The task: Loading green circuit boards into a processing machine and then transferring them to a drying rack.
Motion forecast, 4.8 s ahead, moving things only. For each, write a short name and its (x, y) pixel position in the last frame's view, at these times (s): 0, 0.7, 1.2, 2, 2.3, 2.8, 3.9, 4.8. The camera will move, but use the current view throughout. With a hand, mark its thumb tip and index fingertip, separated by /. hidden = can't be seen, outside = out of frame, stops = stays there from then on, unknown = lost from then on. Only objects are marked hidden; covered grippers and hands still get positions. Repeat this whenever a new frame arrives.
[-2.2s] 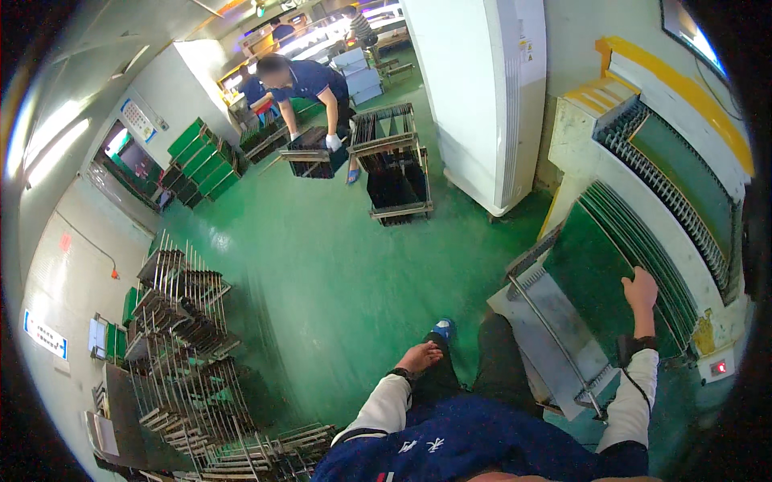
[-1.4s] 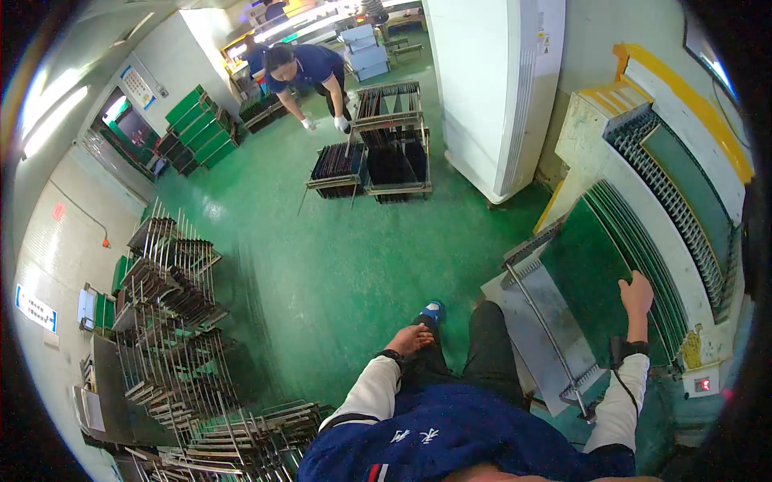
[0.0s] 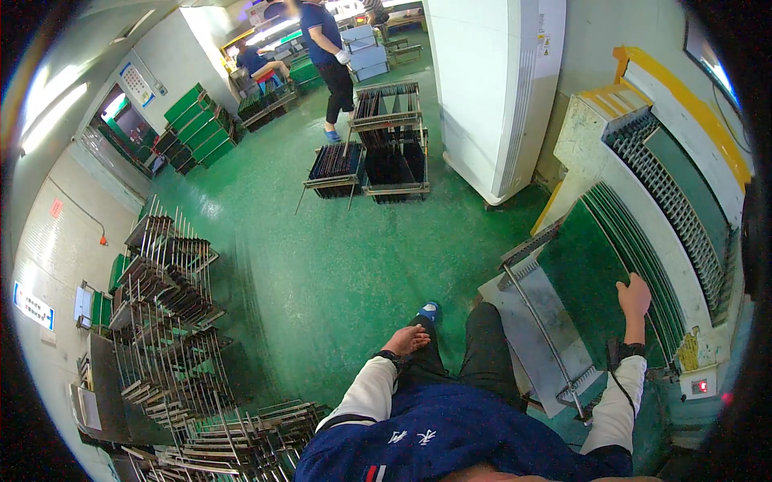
green circuit board: (587, 278) (587, 278) (587, 278) (587, 278) (587, 278) (588, 276) (692, 223) (683, 216)
right hand: (622, 285)/(634, 274) (621, 285)/(634, 275) (621, 286)/(634, 275) (622, 284)/(633, 275) (622, 285)/(634, 277) (623, 283)/(635, 273) (738, 270)/(736, 263) (680, 254)/(674, 255)

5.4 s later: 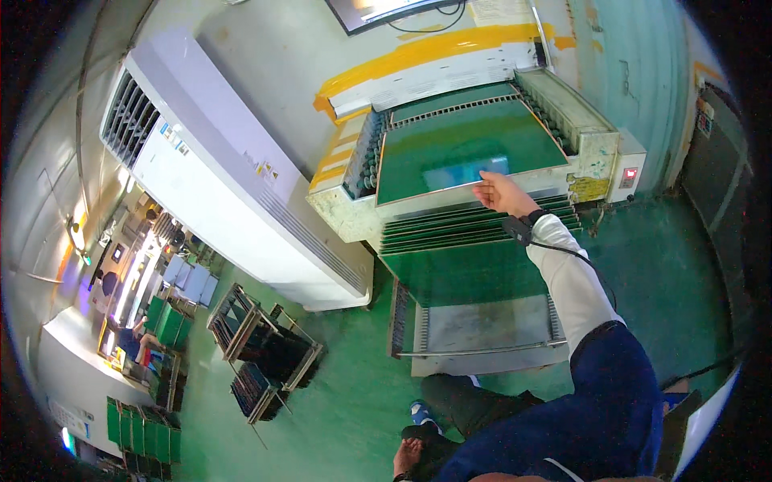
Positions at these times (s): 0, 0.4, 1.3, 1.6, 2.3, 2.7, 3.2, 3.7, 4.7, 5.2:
green circuit board: (464, 147) (473, 145) (447, 139) stops
right hand: (483, 173)/(479, 183) (492, 169)/(487, 180) (471, 256)/(475, 248) (481, 254)/(480, 248) (478, 258)/(478, 241) (478, 257)/(478, 242) (477, 252)/(475, 231) (483, 241)/(482, 223) (483, 240)/(482, 220) unknown

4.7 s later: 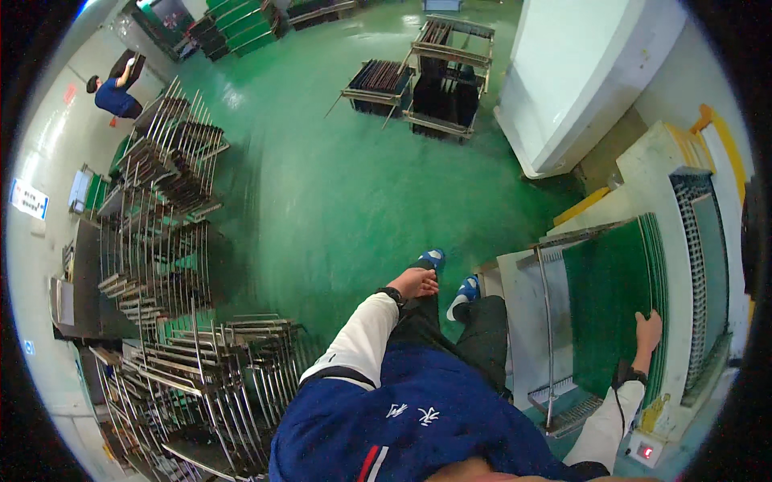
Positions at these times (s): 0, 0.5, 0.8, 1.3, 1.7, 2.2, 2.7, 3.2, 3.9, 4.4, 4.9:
stacked metal racks of dark boards: (448, 76) (448, 76) (448, 76) (448, 76) (448, 76) (448, 76) (446, 86) (438, 96) (452, 127) (451, 151) (459, 164)
left hand: (433, 270)/(435, 278) (429, 275)/(431, 281) (430, 270)/(431, 276) (431, 214)/(428, 221) (447, 189)/(445, 197) (434, 138)/(430, 136) (439, 140)/(435, 129) (437, 141)/(436, 130) (450, 188)/(450, 183) (477, 227)/(472, 226) (488, 243)/(483, 246)

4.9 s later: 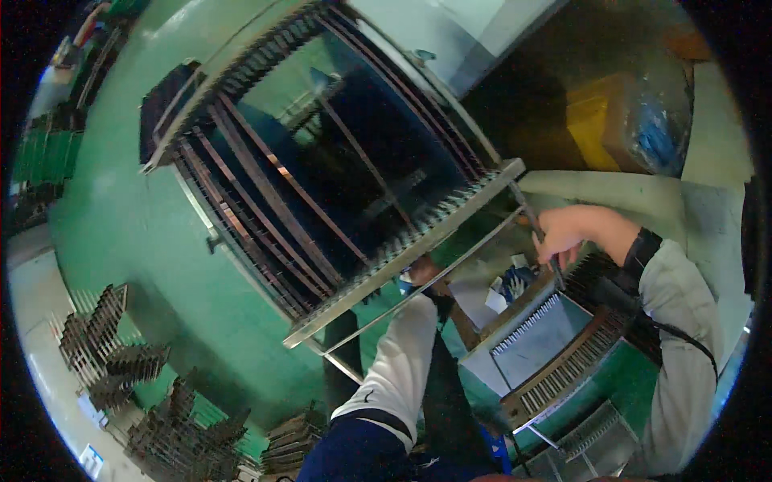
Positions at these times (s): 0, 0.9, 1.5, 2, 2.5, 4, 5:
stacked metal racks of dark boards: (338, 175) (357, 175) (386, 196) (392, 206) (357, 164) (406, 190) (375, 173)
small metal rack of dark boards: (165, 106) (165, 106) (165, 106) (165, 106) (165, 106) (162, 114) (190, 196)
left hand: (440, 258)/(435, 257) (475, 322)/(475, 314) (536, 379)/(540, 365) (494, 357)/(494, 352) (360, 361)/(363, 361) (222, 177)/(224, 184) (286, 281)/(289, 286)
right hand: (545, 262)/(550, 257) (532, 223)/(530, 218) (525, 221)/(523, 218) (521, 219)/(517, 214) (526, 219)/(526, 212) (593, 239)/(584, 234) (565, 206)/(561, 198)

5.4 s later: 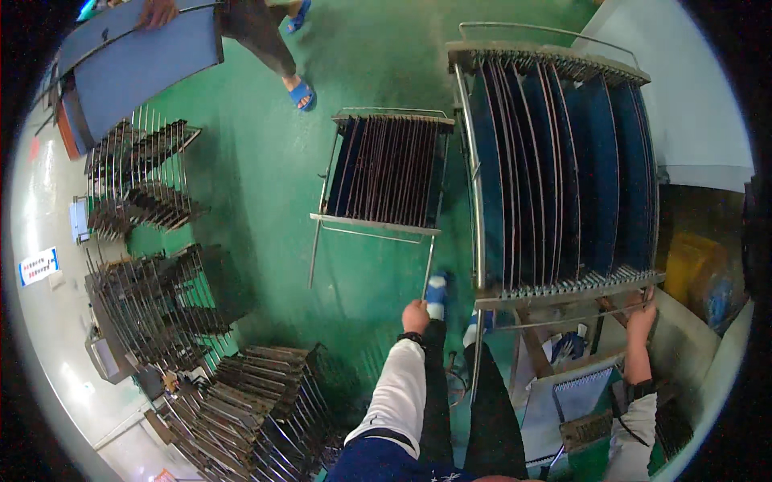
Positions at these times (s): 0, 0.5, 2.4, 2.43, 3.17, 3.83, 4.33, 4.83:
small metal rack of dark boards: (386, 172) (407, 236) (402, 273) stops
left hand: (425, 301)/(422, 304) (475, 343)/(472, 344) (419, 403)/(414, 380) (419, 404)/(414, 381) (418, 420)/(405, 405) (404, 444)/(387, 428) (390, 433)/(379, 421) (414, 416)/(398, 400)
right hand: (641, 295)/(644, 286) (651, 286)/(651, 279) (668, 413)/(673, 402) (664, 432)/(670, 420) outside outside outside outside

